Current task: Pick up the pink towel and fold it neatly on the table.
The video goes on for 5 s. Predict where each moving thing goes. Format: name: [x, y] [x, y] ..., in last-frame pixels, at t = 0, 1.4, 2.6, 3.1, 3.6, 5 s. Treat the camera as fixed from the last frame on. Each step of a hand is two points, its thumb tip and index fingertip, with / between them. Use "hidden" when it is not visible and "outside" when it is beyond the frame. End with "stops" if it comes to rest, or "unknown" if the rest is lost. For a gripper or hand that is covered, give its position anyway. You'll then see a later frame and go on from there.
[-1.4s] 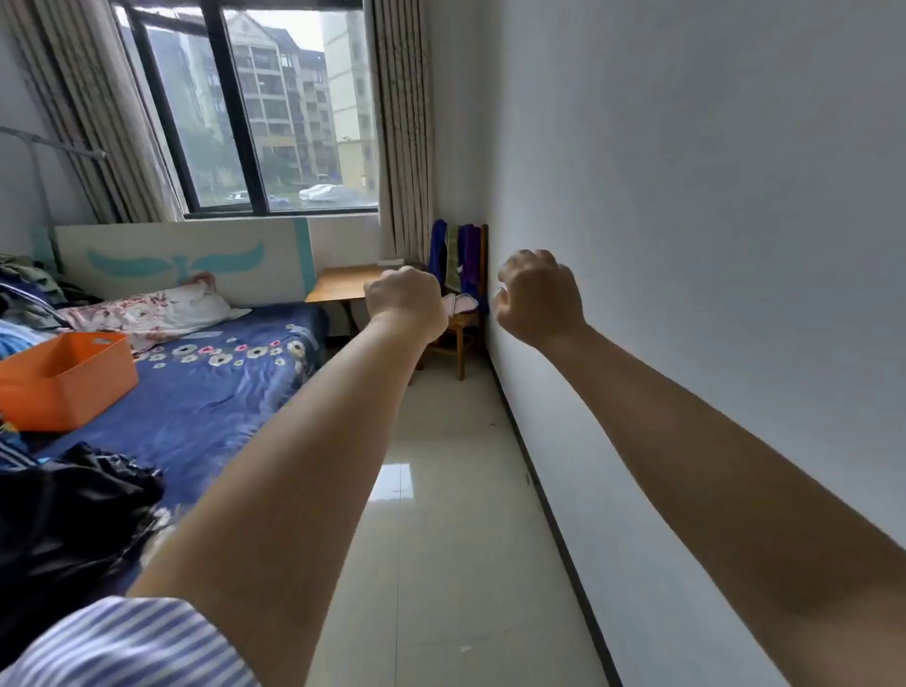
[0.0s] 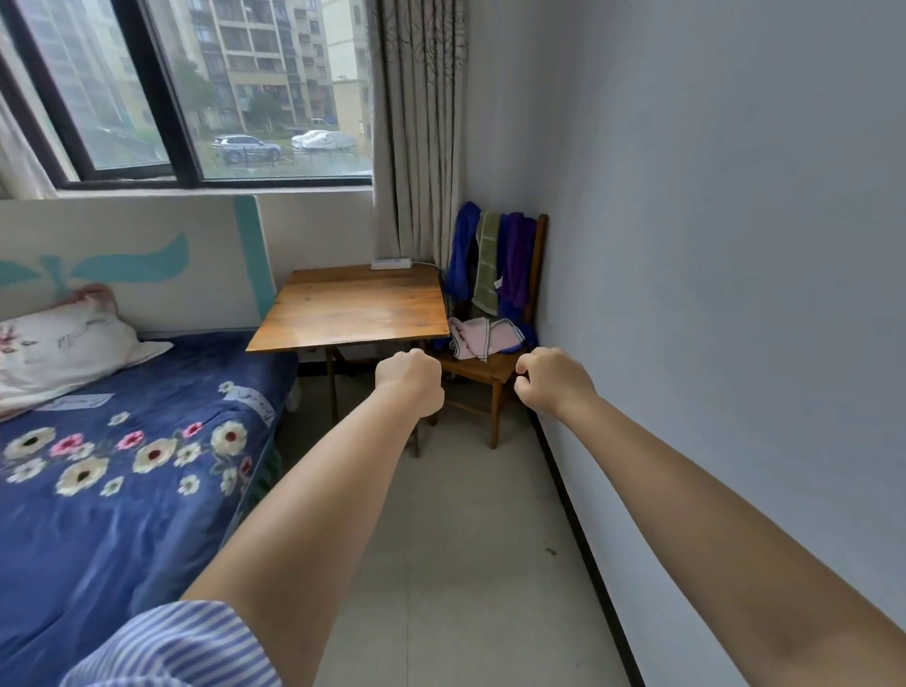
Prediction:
pink towel with striped edges: [484, 337] [484, 337] [475, 329] [480, 313] [479, 293] [309, 258]
left hand: [433, 377]/[427, 373] [447, 282]/[445, 285] [440, 297]/[434, 300] [469, 309]/[472, 303] [472, 278]/[467, 288] [299, 246]/[297, 251]
right hand: [522, 372]/[518, 368] [488, 284]/[488, 288] [479, 323]/[481, 327] [489, 305]/[490, 311] [500, 287]/[499, 289] [338, 226]/[334, 231]

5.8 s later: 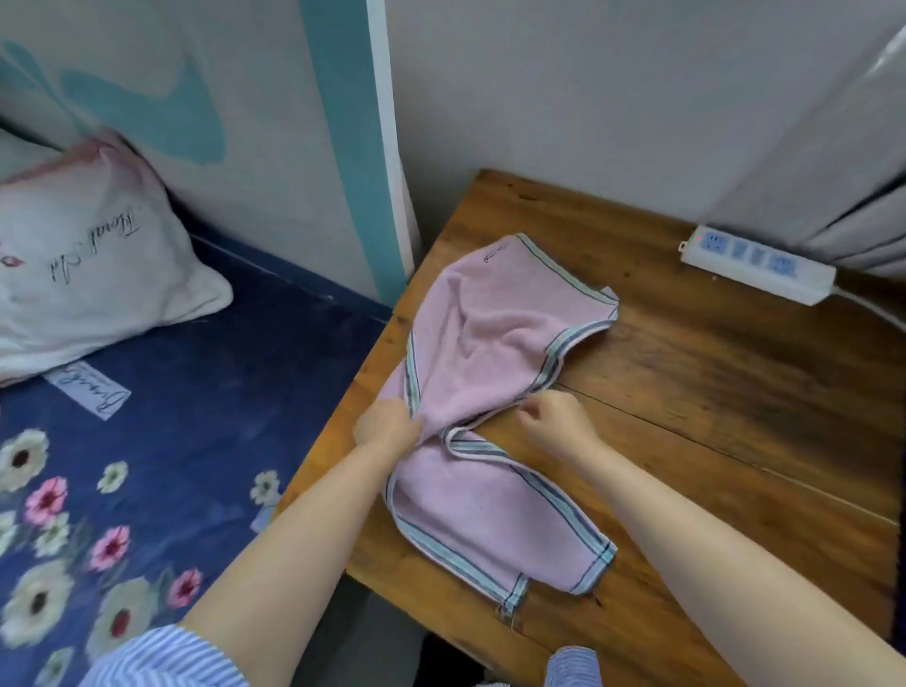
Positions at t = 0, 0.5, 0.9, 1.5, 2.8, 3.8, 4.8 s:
pink towel with striped edges: [460, 397] [452, 398] [447, 390] [527, 235] [515, 352] [501, 403] [512, 480]
left hand: [416, 415]/[400, 409] [394, 418]/[386, 438] [349, 384]/[362, 385] [396, 59]/[410, 51] [404, 391]/[399, 395] [380, 429]/[388, 417] [396, 489]/[391, 496]
right hand: [523, 416]/[528, 434] [449, 423]/[451, 436] [500, 414]/[493, 433] [759, 36]/[747, 53] [607, 454]/[613, 471] [603, 552]/[602, 535] [605, 575]/[609, 582]

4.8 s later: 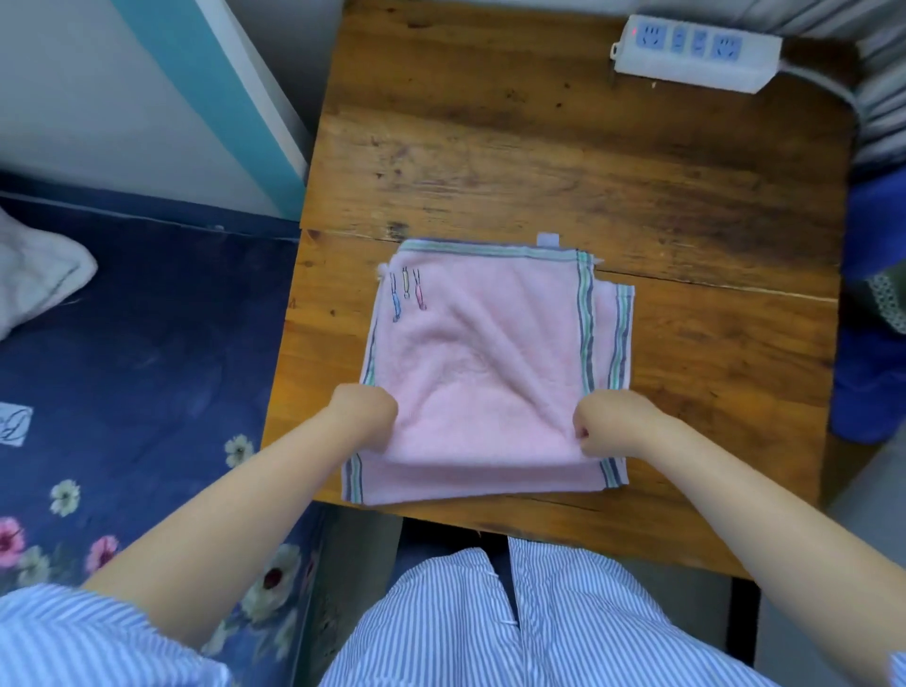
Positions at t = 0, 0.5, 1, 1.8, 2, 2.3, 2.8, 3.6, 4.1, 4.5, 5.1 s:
pink towel with striped edges: [488, 371] [495, 383] [496, 390] [495, 407] [492, 404] [491, 405] [491, 406] [452, 291] outside [427, 232] outside
left hand: [373, 417]/[371, 424] [412, 287]/[413, 281] [429, 269]/[423, 271] [387, 287]/[378, 294] [387, 275]/[381, 272] [396, 276]/[391, 278] [395, 279]/[385, 273] [293, 114]/[306, 107] unknown
right hand: [596, 429]/[602, 436] [584, 292]/[566, 287] [589, 268]/[575, 262] [633, 322]/[632, 322] [633, 299]/[628, 297] [621, 302]/[619, 295] [625, 300]/[623, 300] [661, 220]/[653, 196] unknown

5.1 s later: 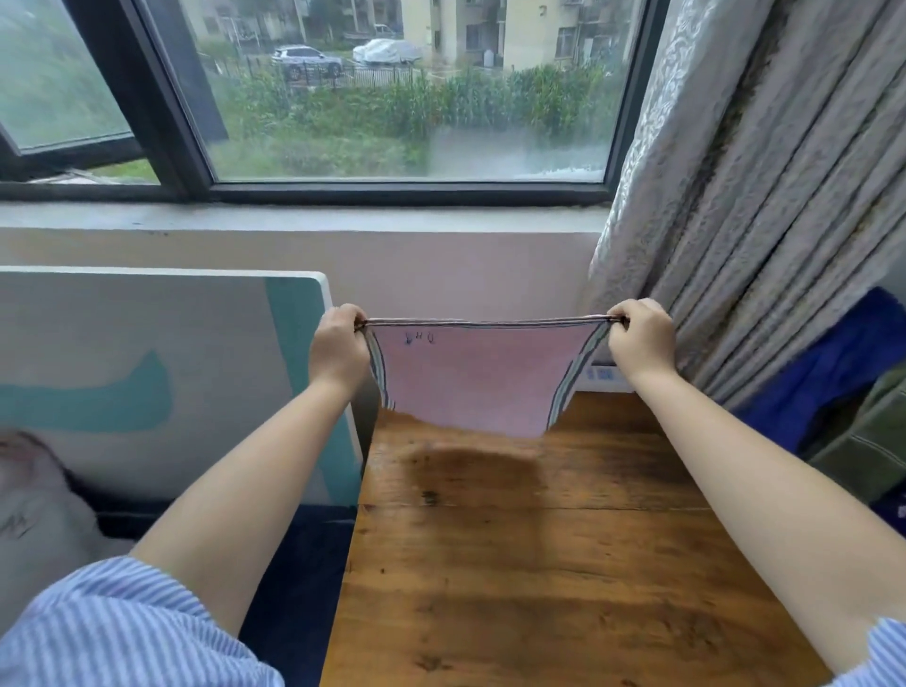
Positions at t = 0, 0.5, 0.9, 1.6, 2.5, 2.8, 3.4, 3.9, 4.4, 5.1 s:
pink towel with striped edges: [478, 375] [477, 511] [483, 558] [484, 582] [481, 589] [483, 589] [483, 603] [483, 594] stops
left hand: [345, 326]/[355, 318] [366, 561]/[376, 556] [366, 675]/[375, 673] [385, 679]/[383, 682] [462, 494]/[444, 480] [456, 502]/[440, 492] [454, 504]/[439, 493] [453, 503]/[438, 493] [452, 491]/[436, 477] [394, 477]/[391, 475]
right hand: [628, 322]/[616, 313] [628, 598]/[621, 591] outside [586, 627]/[604, 652] [541, 526]/[525, 531] [540, 494]/[542, 503] [581, 467]/[578, 465] [566, 461]/[562, 459] [485, 493]/[483, 472] [548, 472]/[539, 443]

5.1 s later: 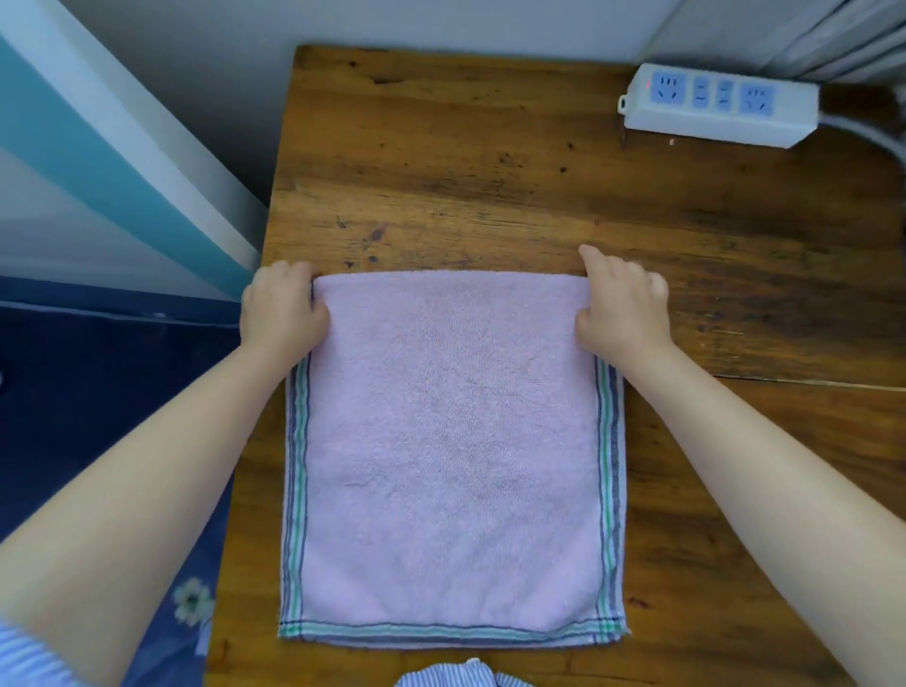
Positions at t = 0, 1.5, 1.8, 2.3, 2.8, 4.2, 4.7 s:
pink towel with striped edges: [453, 456] [455, 553] [454, 541] [456, 546] [456, 546] [553, 589] [561, 600]
left hand: [313, 289]/[311, 281] outside/[266, 679] outside/[268, 677] [408, 516]/[387, 458] [350, 529]/[343, 453] [626, 487]/[666, 519] [602, 440]/[634, 405]
right hand: [593, 301]/[587, 243] [646, 682]/[627, 658] [646, 666]/[625, 650] [425, 562]/[432, 470] [543, 528]/[563, 436] [657, 622]/[681, 656] [745, 629]/[728, 563]

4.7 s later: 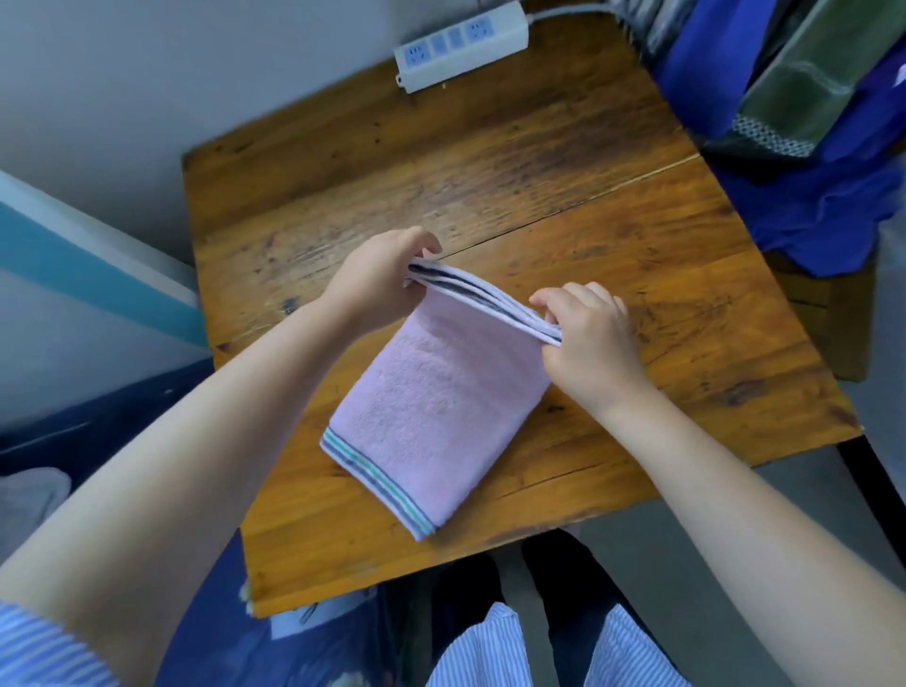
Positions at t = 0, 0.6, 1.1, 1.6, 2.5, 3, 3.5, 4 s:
pink towel with striped edges: [442, 397] [425, 420] [408, 429] [412, 436] [406, 433] [396, 431] [393, 437] [333, 589]
left hand: [412, 269]/[431, 241] [298, 446]/[321, 438] [316, 437]/[319, 436] [299, 459]/[322, 441] [411, 483]/[360, 421] [462, 537]/[418, 488] [460, 543]/[415, 489] outside/[298, 647]
right hand: [560, 345]/[535, 309] [442, 541]/[422, 513] [398, 537]/[392, 524] [385, 559]/[393, 540] [432, 400]/[430, 364] [491, 462]/[470, 462] [481, 454]/[466, 460] [420, 577]/[374, 555]

